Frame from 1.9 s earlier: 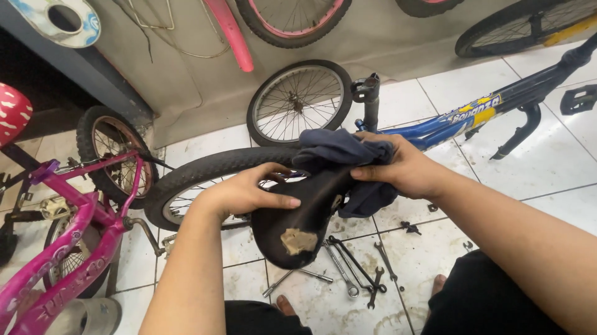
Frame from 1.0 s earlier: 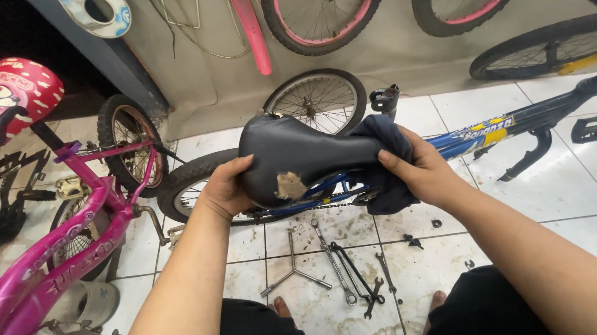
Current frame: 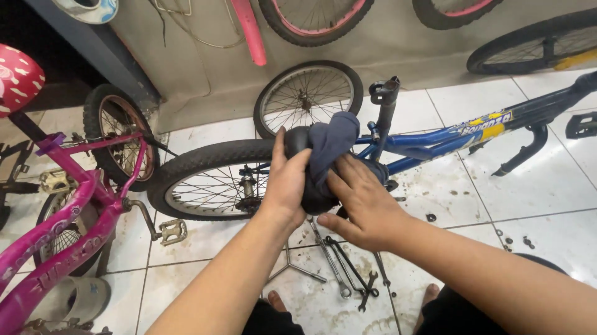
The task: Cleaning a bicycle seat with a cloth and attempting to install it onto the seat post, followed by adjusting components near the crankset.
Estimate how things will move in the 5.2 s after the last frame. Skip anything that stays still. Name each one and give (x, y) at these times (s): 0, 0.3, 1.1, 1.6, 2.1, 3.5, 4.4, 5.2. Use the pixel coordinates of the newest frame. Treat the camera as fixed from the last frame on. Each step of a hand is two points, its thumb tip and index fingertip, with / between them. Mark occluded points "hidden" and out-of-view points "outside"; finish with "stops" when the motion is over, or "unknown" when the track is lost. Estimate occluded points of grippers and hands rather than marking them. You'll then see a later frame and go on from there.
black bicycle saddle with torn cover: (308, 170) (312, 164) (323, 176) (332, 180) (340, 173) (341, 177) (337, 184) (333, 202)
dark blue cloth: (331, 149) (351, 144) (350, 151) (367, 193) (373, 188) (365, 183) (377, 184) (354, 192)
left hand: (313, 148)/(282, 127) (314, 150)/(303, 134) (339, 210)/(341, 154) (348, 199)/(335, 146) (355, 174)/(305, 134) (360, 202)/(332, 162) (296, 202)/(318, 165) (289, 202)/(312, 171)
right hand: (317, 221)/(320, 167) (335, 183)/(340, 157) (325, 176)/(337, 135) (336, 164)/(340, 146) (375, 133)/(359, 133) (338, 149)/(349, 151) (362, 215)/(350, 150) (352, 229)/(333, 173)

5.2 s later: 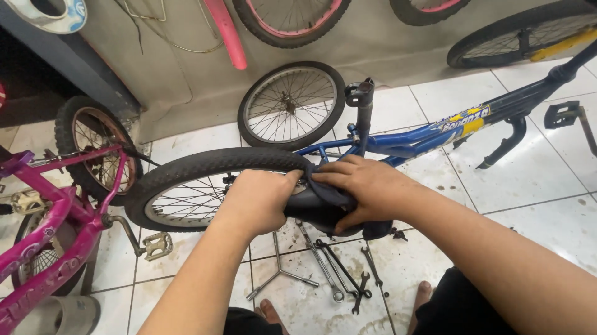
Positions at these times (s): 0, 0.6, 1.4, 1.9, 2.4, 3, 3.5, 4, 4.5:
black bicycle saddle with torn cover: (317, 205) (316, 179) (310, 170) (306, 162) (309, 177) (302, 205) (332, 214) (378, 218) (392, 214)
dark blue cloth: (338, 194) (362, 182) (356, 177) (352, 166) (361, 164) (380, 202) (435, 248) (429, 257) (454, 275)
left hand: (272, 208)/(295, 174) (273, 205)/(288, 159) (286, 215)/(286, 183) (285, 208)/(283, 193) (289, 213)/(285, 203) (272, 235)/(266, 216) (301, 239)/(291, 213) (347, 236)/(338, 202) (360, 233)/(353, 197)
right hand: (337, 232)/(317, 175) (355, 141)/(342, 138) (361, 132)/(345, 137) (340, 164)/(346, 131) (360, 127)/(347, 155) (385, 204)/(395, 200) (425, 241)/(432, 234) (428, 250)/(428, 241) (434, 260)/(439, 246)

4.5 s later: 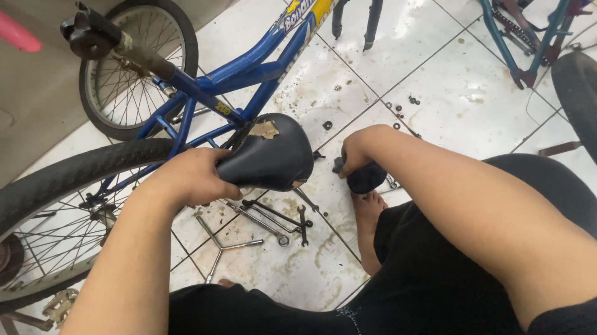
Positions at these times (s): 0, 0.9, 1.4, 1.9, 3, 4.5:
black bicycle saddle with torn cover: (271, 156) (250, 61) (218, 12) outside outside outside
dark blue cloth: (364, 177) (340, 179) stops
blue Bonanza bicycle: (238, 79) (238, 79) (238, 79) (238, 79) (238, 79) (203, 89)
left hand: (240, 198)/(226, 158) (253, 141)/(227, 105) (249, 112)/(166, 63) (253, 111)/(147, 54) (150, 99)/(94, 63) (184, 108)/(150, 65)
right hand: (343, 172)/(346, 154) outside/(275, 1) outside (205, 69)/(209, 36) outside outside

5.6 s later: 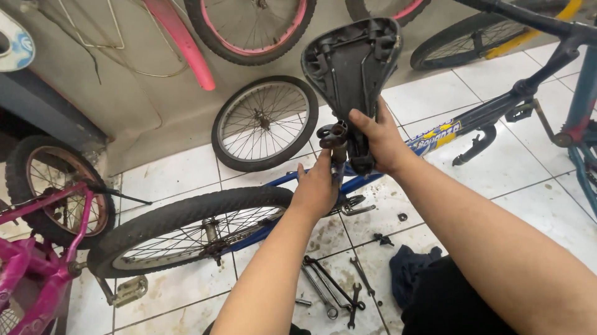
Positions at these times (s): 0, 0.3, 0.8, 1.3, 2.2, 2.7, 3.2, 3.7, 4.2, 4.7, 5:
black bicycle saddle with torn cover: (353, 82) (362, 83) (362, 82) (358, 83) (348, 90) (315, 107) (300, 114) (307, 98) (317, 79) (364, 66) (367, 86)
blue Bonanza bicycle: (354, 174) (353, 175) (352, 173) (361, 176) (371, 162) (359, 164) (359, 163) (368, 161) (359, 163) (363, 161) (377, 159)
left hand: (331, 179)/(326, 145) (338, 170)/(325, 136) (333, 164)/(323, 132) (336, 159)/(317, 135) (333, 159)/(317, 140) (334, 156)/(316, 131) (334, 156)/(316, 131) (335, 156)/(316, 132) (336, 157)/(318, 131) (335, 158)/(316, 134) (333, 159)/(313, 136)
right hand: (350, 110)/(352, 91) (355, 94)/(359, 84) (350, 86)/(356, 82) (339, 126)/(347, 92) (339, 138)/(358, 72) (349, 116)/(326, 76) (337, 132)/(320, 83) (356, 115)/(346, 72) (335, 116)/(344, 89) (343, 116)/(357, 106) (370, 133)/(384, 115)

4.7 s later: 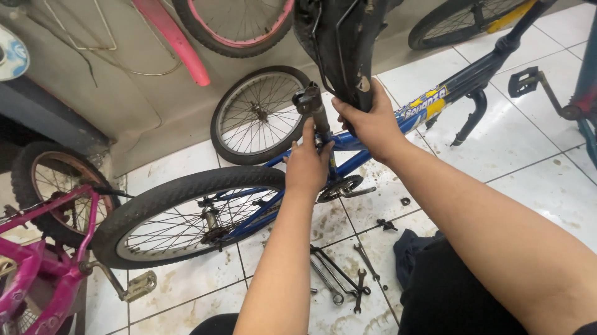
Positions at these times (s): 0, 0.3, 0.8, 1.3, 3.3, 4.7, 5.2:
black bicycle saddle with torn cover: (343, 45) (348, 67) (444, 101) (437, 199) (417, 246) stops
blue Bonanza bicycle: (350, 143) (357, 142) (359, 142) (358, 145) (375, 139) (360, 151) (361, 154)
left hand: (330, 144)/(309, 121) (327, 145)/(307, 123) (328, 142)/(303, 124) (323, 143)/(296, 127) (328, 133)/(302, 118) (329, 137)/(314, 158) (335, 140)/(321, 164)
right hand: (333, 100)/(348, 89) (363, 117)/(377, 97) (478, 142)/(478, 122) (471, 206)/(468, 196) outside unknown

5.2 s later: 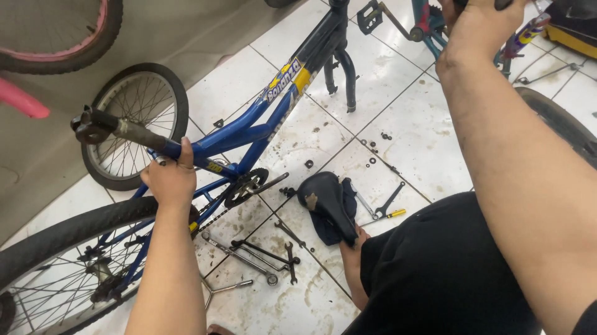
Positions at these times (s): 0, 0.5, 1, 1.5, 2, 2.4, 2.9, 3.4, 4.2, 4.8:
black bicycle saddle with torn cover: (326, 202) (326, 202) (326, 202) (326, 202) (326, 202) (326, 202) (326, 202) (317, 198) (256, 160) (196, 101)
blue Bonanza bicycle: (227, 141) (240, 150) (242, 151) (234, 153) (235, 152) (236, 146) (234, 144) (236, 149) (224, 139) (214, 156)
left hand: (185, 138)/(193, 165) (192, 149)/(198, 175) (199, 150)/(204, 172) (199, 152)/(201, 172) (201, 152)/(203, 177) (196, 147)/(202, 171) (199, 150)/(196, 169) (203, 149)/(190, 162) (201, 146)/(194, 160) (179, 160)/(145, 133)

